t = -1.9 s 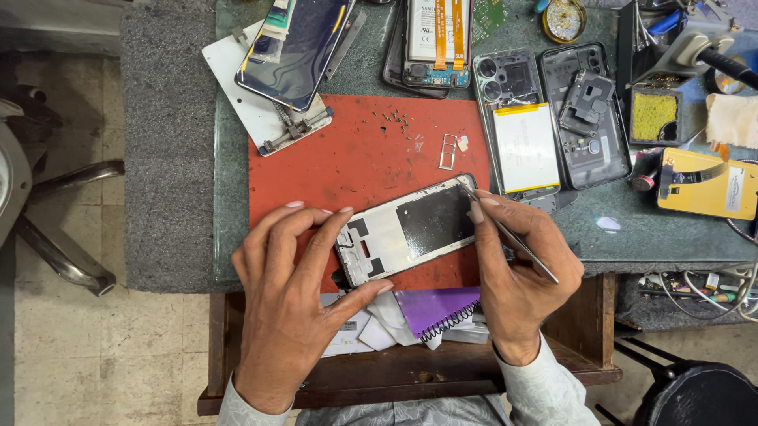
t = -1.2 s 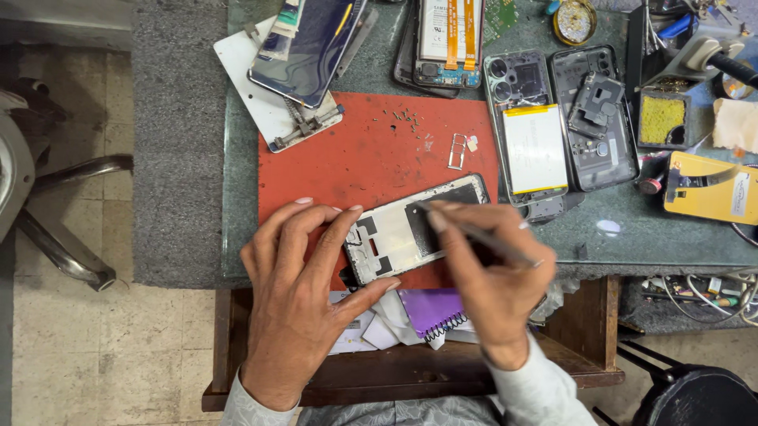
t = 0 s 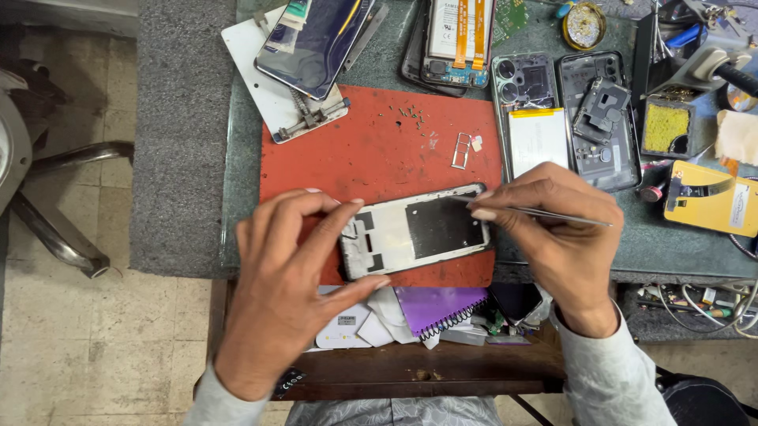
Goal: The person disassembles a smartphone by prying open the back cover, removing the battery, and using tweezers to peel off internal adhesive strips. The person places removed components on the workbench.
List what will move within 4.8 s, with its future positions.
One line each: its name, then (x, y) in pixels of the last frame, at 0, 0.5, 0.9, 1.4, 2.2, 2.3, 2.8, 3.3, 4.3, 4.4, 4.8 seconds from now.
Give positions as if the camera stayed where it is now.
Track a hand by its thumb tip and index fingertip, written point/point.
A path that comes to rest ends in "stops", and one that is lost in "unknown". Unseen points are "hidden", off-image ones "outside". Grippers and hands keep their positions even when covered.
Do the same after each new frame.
silver and black phone frame: (416, 232) (394, 225) (393, 225) (393, 225) (394, 224) stops
metal tweezers: (533, 212) (518, 220) (510, 222) (517, 223) (509, 220) (484, 217) (480, 216) (472, 215) (404, 201) (403, 212) (407, 194)
left hand: (386, 292)/(355, 208) (361, 271)/(331, 178) (358, 269)/(324, 185) (360, 269)/(326, 185) (360, 270)/(328, 185) (361, 270)/(329, 184) (364, 265)/(327, 178) (370, 260)/(323, 176) stops
right hand: (490, 209)/(489, 198) (484, 214)/(485, 203) (482, 218)/(479, 209) (485, 217)/(485, 208) (473, 217)/(473, 207) (454, 217)/(451, 210) (452, 214)/(446, 203) (450, 210)/(443, 199) (380, 204)/(373, 194) (380, 215)/(372, 206) (379, 203)/(376, 194)

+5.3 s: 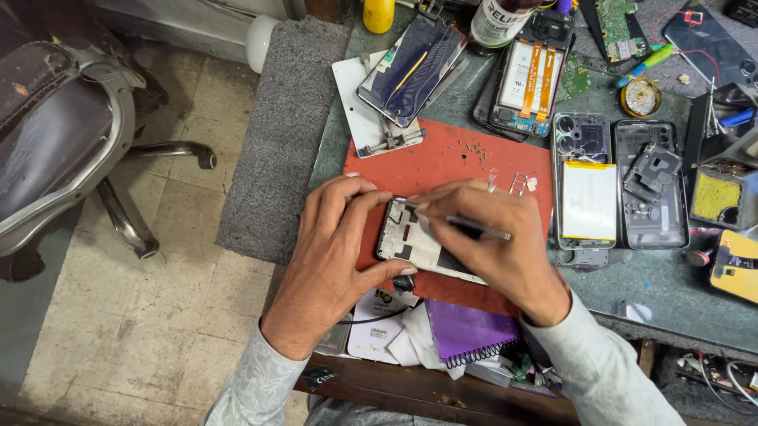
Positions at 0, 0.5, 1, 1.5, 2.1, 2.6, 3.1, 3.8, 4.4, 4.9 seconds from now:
metal tweezers: (457, 220) (454, 223) (456, 233) (474, 238) (464, 233) (467, 238) (447, 302) (466, 229) (459, 239) (453, 250)
left hand: (412, 275)/(385, 196) (412, 271)/(384, 192) (416, 274)/(386, 192) (397, 220)/(384, 191) (386, 199)/(383, 192) (290, 204)/(290, 205) (377, 303)/(373, 281) (358, 249)/(303, 188) (409, 274)/(385, 218) (409, 273)/(388, 217)
right hand: (430, 227)/(427, 217) (433, 221)/(431, 210) (433, 228)/(430, 219) (447, 236)/(445, 228) (444, 228)/(442, 217) (446, 233)/(444, 225) (412, 308)/(414, 299) (436, 222)/(436, 211) (427, 232)/(429, 223) (422, 234)/(426, 231)

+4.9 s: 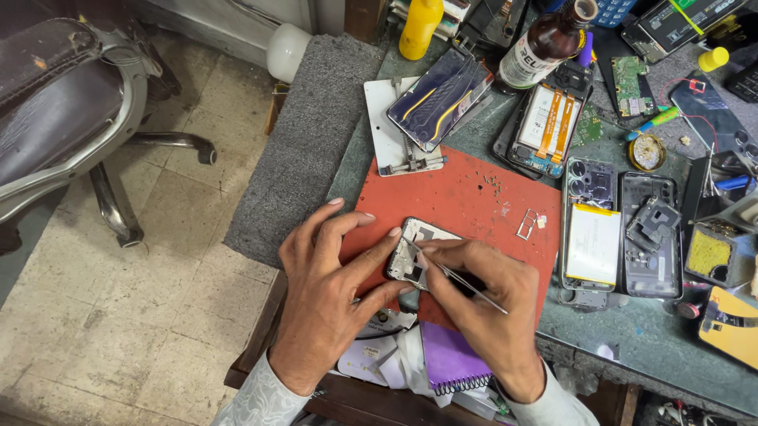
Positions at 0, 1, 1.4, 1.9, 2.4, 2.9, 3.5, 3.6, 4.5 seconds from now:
metal tweezers: (457, 277) (464, 270) (454, 285) (483, 292) (465, 290) (453, 284) (481, 275) (480, 272) (464, 290)
left hand: (410, 295)/(396, 237) (404, 297)/(393, 236) (403, 300)/(397, 235) (407, 300)/(403, 238) (404, 301)/(403, 237) (403, 305)/(403, 237) (384, 294)/(392, 277) (381, 288)/(387, 277) (226, 219)/(222, 234)
right hand: (428, 258)/(433, 255) (429, 262)/(431, 255) (425, 284)/(420, 270) (450, 298)/(445, 287) (437, 297)/(432, 285) (427, 291)/(417, 274) (446, 276)/(446, 269) (444, 272)/(446, 265) (427, 282)/(431, 275)

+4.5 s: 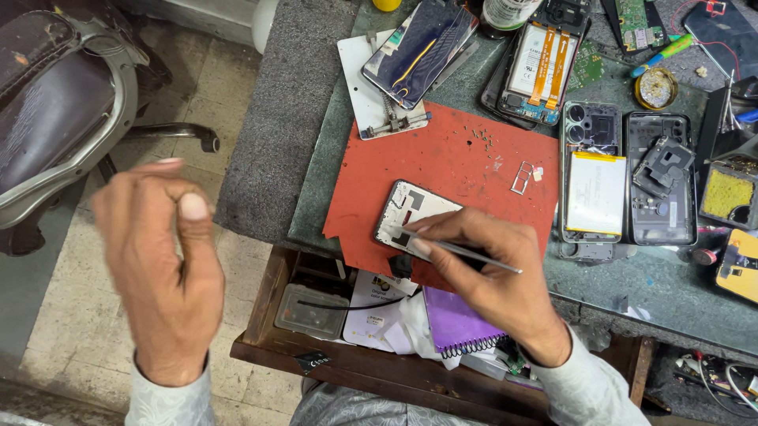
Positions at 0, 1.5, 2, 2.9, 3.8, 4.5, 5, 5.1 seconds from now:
silver and black phone frame: (441, 231) (441, 229) (442, 228) (452, 230) (452, 230) (147, 180) (375, 188) (413, 188)
metal tweezers: (461, 251) (454, 240) (458, 217) (473, 249) (549, 337) (567, 328) (575, 327) (585, 333)
left hand: (210, 196)/(211, 213) (385, 255)/(378, 231) (387, 255)/(377, 231) (381, 193)/(363, 191) (372, 248)/(378, 193) (210, 238)/(97, 110) (342, 172)/(335, 141) (375, 191)/(371, 157)
right hand: (422, 246)/(426, 238) (418, 231)/(418, 225) (423, 222)/(422, 215) (441, 231)/(449, 230) (521, 302)/(532, 293) (552, 295)/(563, 288) (560, 296)/(569, 283) (569, 303)/(573, 286)

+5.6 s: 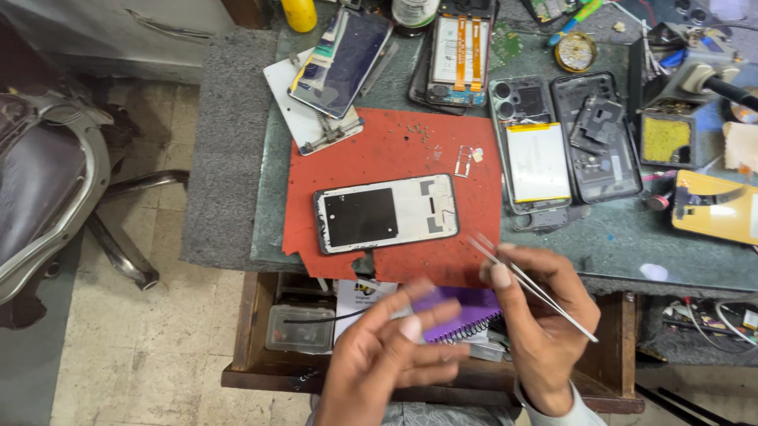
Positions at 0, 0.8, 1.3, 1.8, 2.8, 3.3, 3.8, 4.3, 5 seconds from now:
silver and black phone frame: (386, 214) (394, 217) (406, 225) (407, 223) (405, 222) (399, 224) (399, 224) (396, 223) (401, 218)
metal tweezers: (533, 288) (449, 267) (393, 269) (385, 264) (413, 245) (496, 226) (418, 251) (435, 238) (468, 229)
left hand: (412, 316)/(418, 273) (376, 273)/(323, 164) (366, 284)/(328, 204) (370, 282)/(329, 208) (372, 278)/(328, 209) (364, 279)/(323, 209) (364, 279)/(322, 210) (363, 277)/(324, 209) (369, 275)/(326, 208)
right hand: (498, 273)/(502, 254) (427, 265)/(419, 241) (369, 264)/(367, 246) (367, 261)/(362, 247) (400, 235)/(401, 228) (479, 210)/(485, 202) (403, 239)/(406, 234) (426, 231)/(430, 222) (446, 213)/(452, 206)

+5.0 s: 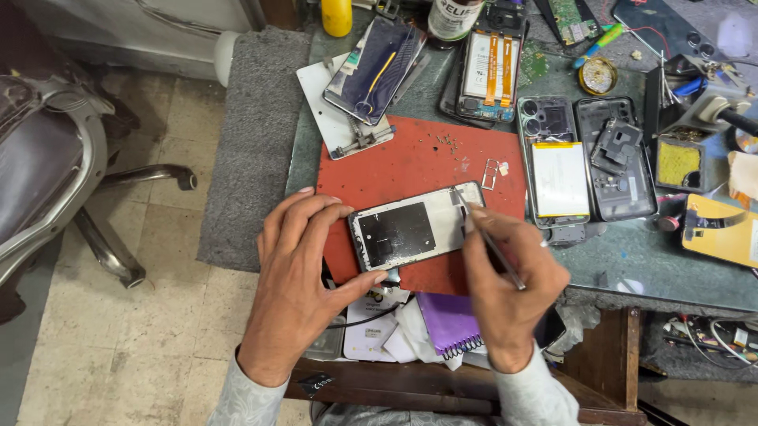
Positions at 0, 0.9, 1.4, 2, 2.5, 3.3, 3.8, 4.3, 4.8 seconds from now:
metal tweezers: (489, 241) (484, 249) (482, 250) (474, 252) (488, 248) (515, 269) (446, 324) (522, 297) (510, 294)
left hand: (384, 283)/(345, 214) (378, 283)/(340, 216) (372, 280)/(336, 213) (376, 278)/(332, 201) (441, 197)/(434, 185) (142, 191)/(100, 203) (370, 329)/(375, 299) (364, 262)/(342, 202) (427, 276)/(404, 203)
right hand: (467, 225)/(474, 218) (467, 224)/(475, 217) (461, 227)/(469, 225) (455, 235)/(462, 229) (472, 232)/(481, 223) (494, 252)/(502, 246) (436, 328)/(434, 322) (504, 286)/(512, 272) (493, 270)/(503, 261)

